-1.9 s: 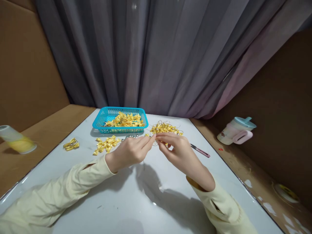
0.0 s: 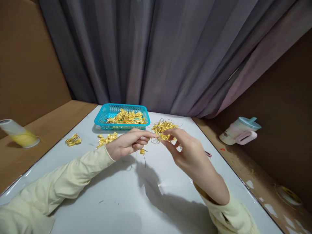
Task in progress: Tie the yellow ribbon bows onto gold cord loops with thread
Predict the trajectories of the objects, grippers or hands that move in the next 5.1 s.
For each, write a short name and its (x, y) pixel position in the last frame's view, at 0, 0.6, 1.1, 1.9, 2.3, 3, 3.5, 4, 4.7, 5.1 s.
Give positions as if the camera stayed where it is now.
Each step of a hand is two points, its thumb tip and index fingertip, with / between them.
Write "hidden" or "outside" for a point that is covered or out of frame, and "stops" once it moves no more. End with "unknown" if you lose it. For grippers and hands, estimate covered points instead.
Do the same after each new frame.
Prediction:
left hand: (158, 137)/(149, 137) (160, 139)/(148, 142) (158, 139)/(156, 144) (158, 142)/(161, 139) (153, 138)/(157, 136) (154, 138)/(157, 135) (151, 140)/(157, 142) (148, 139)/(157, 142) (146, 137)/(156, 140) (146, 137)/(154, 139)
right hand: (167, 139)/(163, 136) (163, 141)/(161, 143) (166, 143)/(160, 132) (158, 146)/(161, 153) (162, 144)/(158, 149) (165, 148)/(151, 145) (156, 151)/(155, 153) (156, 154)/(158, 159) (155, 147)/(157, 157) (158, 156)/(156, 161)

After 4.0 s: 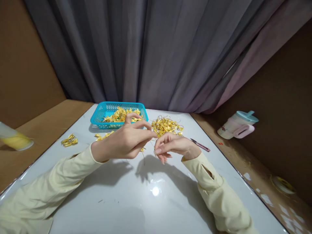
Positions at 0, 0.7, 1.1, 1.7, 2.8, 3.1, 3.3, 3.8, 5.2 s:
yellow ribbon bow with gold cord loop: (154, 138) (153, 138) (152, 137) (152, 137) (151, 135) (150, 134) stops
left hand: (146, 137)/(156, 140) (145, 136)/(154, 138) (145, 135)/(153, 137) (145, 136)/(155, 139) (146, 134)/(155, 137) (145, 132)/(153, 135) (144, 131)/(153, 134) stops
right hand: (155, 152)/(157, 157) (153, 145)/(157, 155) (157, 154)/(155, 159) (149, 156)/(140, 153) (148, 146)/(143, 157) (149, 149)/(145, 157) (149, 149)/(145, 158) (151, 149)/(146, 158) (152, 151)/(146, 160)

